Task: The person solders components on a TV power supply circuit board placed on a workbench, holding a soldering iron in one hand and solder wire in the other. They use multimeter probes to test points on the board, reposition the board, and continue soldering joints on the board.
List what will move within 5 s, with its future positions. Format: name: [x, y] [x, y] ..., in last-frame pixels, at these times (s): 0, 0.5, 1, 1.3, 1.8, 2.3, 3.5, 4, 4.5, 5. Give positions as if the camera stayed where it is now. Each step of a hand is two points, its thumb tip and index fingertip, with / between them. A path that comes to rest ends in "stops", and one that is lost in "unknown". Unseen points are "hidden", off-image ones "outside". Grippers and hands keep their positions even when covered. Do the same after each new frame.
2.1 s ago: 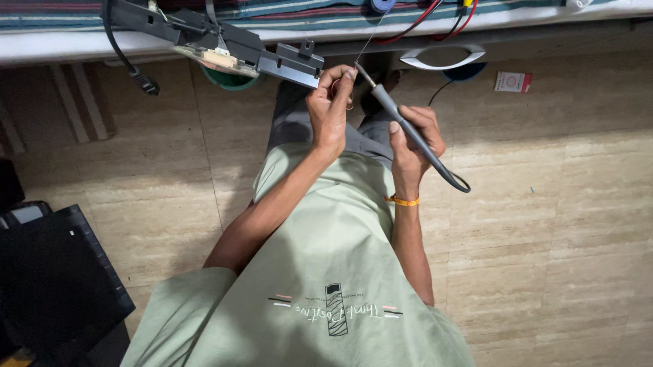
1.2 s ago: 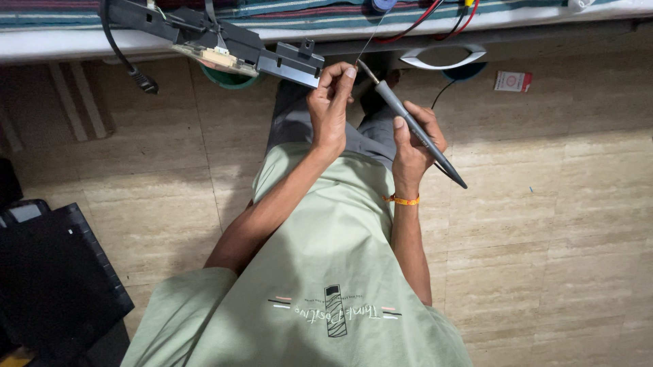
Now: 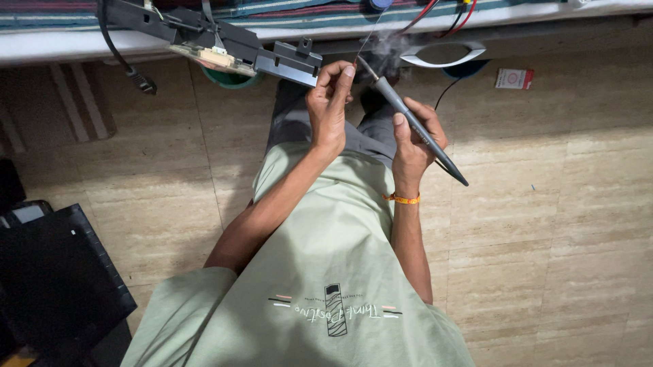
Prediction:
grey soldering iron: [408, 116] [407, 125] [418, 142] [421, 154] [423, 150] [427, 145] [432, 145] [553, 205] [508, 178] [439, 158]
red, yellow and black wire harness: [350, 85] [352, 95] [352, 113] [352, 127] [372, 117] [378, 111] [384, 112] [388, 109] [407, 123] [424, 185]
left hand: [352, 65]/[353, 62] [353, 78]/[355, 75] [356, 99]/[356, 99] [365, 111]/[366, 115] [371, 103]/[375, 101] [377, 96]/[383, 96] [383, 97]/[388, 94] [390, 105]/[391, 108] [412, 121]/[412, 121] [417, 169]/[426, 164]
right hand: [397, 114]/[406, 102] [395, 124]/[403, 112] [413, 136]/[423, 126] [421, 144]/[429, 133] [415, 146]/[424, 134] [417, 139]/[426, 129] [421, 140]/[430, 129] [558, 190]/[579, 182] [504, 168]/[514, 156] [410, 175]/[425, 166]

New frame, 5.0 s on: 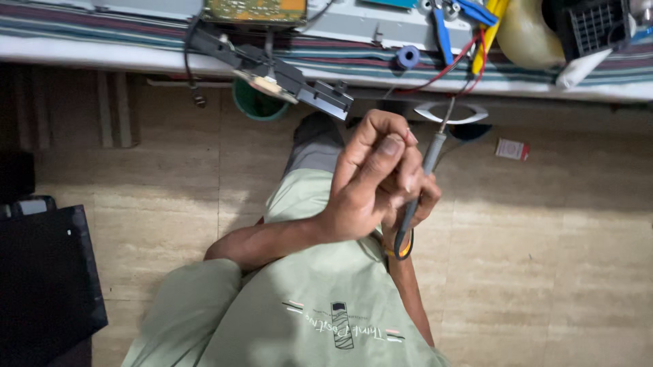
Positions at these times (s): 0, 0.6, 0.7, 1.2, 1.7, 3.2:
grey soldering iron: [426, 168] [439, 181] [468, 177] [492, 166] hidden outside
red, yellow and black wire harness: [400, 163] [376, 117] [395, 120] [430, 136] [635, 84] outside
left hand: [392, 142]/[403, 141] [186, 103]/[205, 99] [221, 114]/[241, 119] [330, 174]/[327, 176] [356, 162]/[347, 164] [334, 115]/[325, 124]
right hand: [395, 184]/[411, 177] [407, 178]/[432, 188] [434, 173]/[459, 187] [460, 166]/[484, 182] outside outside

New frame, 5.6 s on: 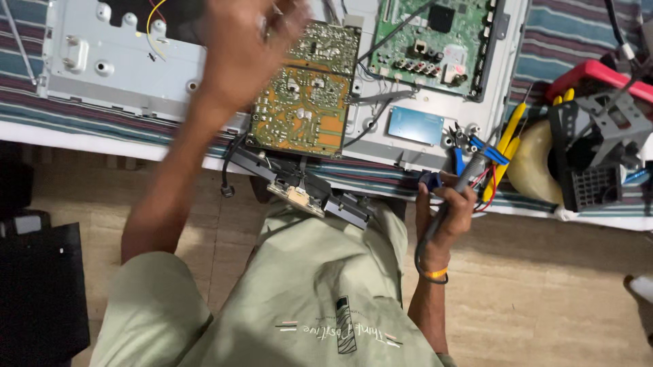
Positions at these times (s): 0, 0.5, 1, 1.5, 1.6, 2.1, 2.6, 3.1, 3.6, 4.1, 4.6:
grey soldering iron: [461, 181] [421, 136] [411, 72] [405, 42] [416, 64] [399, 145] [390, 139] [385, 138] stops
blue solder wire spool: [430, 181] [356, 135] [340, 41] outside outside [317, 44] [317, 68] [314, 73] [318, 75] stops
left hand: [322, 44]/[319, 29] [364, 154]/[370, 119] [335, 43]/[356, 31] outside outside [333, 37]/[326, 27] [334, 46]/[324, 39] [328, 45]/[322, 38] [332, 49]/[325, 41] stops
right hand: [421, 182]/[443, 189] [368, 151]/[402, 157] [378, 73]/[396, 80] [384, 31]/[397, 39] [392, 55]/[403, 60] [389, 136]/[406, 128] [382, 134]/[396, 128] [377, 131]/[391, 128] [376, 130]/[389, 126] stops

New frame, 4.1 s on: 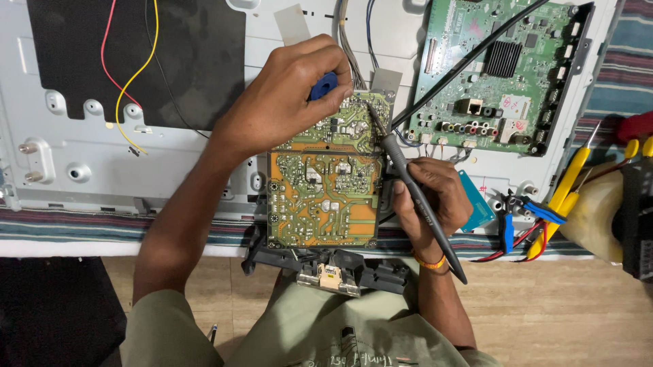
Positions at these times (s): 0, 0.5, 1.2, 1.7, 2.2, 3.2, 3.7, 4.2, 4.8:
grey soldering iron: [413, 188] [412, 189] [424, 184] [435, 179] [444, 167] [458, 169] stops
blue solder wire spool: [323, 87] [324, 86] [322, 80] [323, 70] [322, 53] [312, 37] stops
left hand: [349, 93]/[339, 85] [347, 92]/[339, 84] [346, 85]/[338, 77] [345, 75]/[332, 68] [349, 57]/[338, 50] [341, 43]/[335, 38] [337, 44]/[334, 39] [338, 45]/[335, 43] [342, 46]/[337, 43]
right hand: [400, 177]/[415, 170] [398, 178]/[412, 172] [414, 178]/[432, 169] [423, 175]/[442, 163] [435, 163]/[454, 153] [452, 174]/[470, 155] stops

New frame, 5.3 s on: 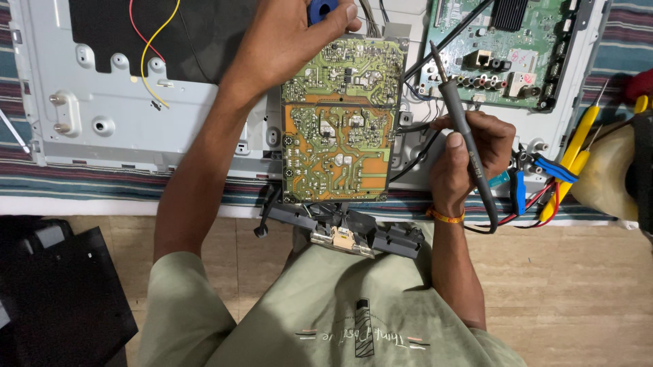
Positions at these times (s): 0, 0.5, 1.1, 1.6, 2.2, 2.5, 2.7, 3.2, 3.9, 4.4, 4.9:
blue solder wire spool: [322, 9] [323, 12] [323, 12] [328, 16] [329, 30] [330, 35] [330, 35] [329, 35] [337, 32] stops
left hand: [352, 11]/[348, 12] [351, 15]/[347, 17] [352, 14]/[347, 14] [357, 19]/[351, 19] [359, 25]/[348, 24] [362, 28]/[350, 33] [364, 28]/[349, 33] [359, 29]/[348, 31] [364, 31]/[359, 35] stops

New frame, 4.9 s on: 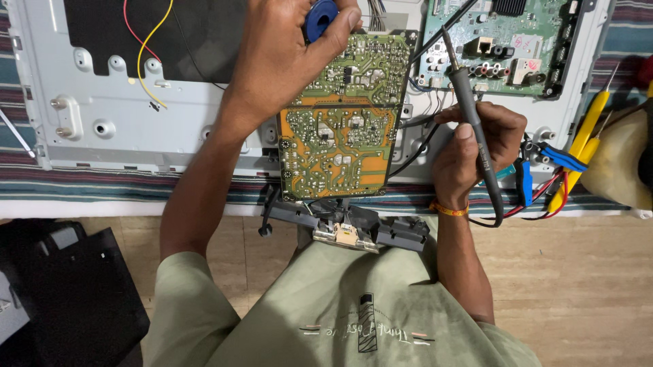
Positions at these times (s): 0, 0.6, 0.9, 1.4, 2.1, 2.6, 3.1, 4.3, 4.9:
grey soldering iron: [474, 122] [470, 126] [467, 127] [464, 130] [455, 137] [455, 134] [455, 133] [449, 136] [445, 135]
right hand: [469, 126]/[486, 109] [463, 130]/[479, 115] [460, 130]/[475, 117] [454, 130]/[469, 120] [442, 133]/[454, 123] [445, 132]/[458, 122] [445, 132]/[459, 121] [439, 136]/[453, 124] [434, 134]/[448, 122]

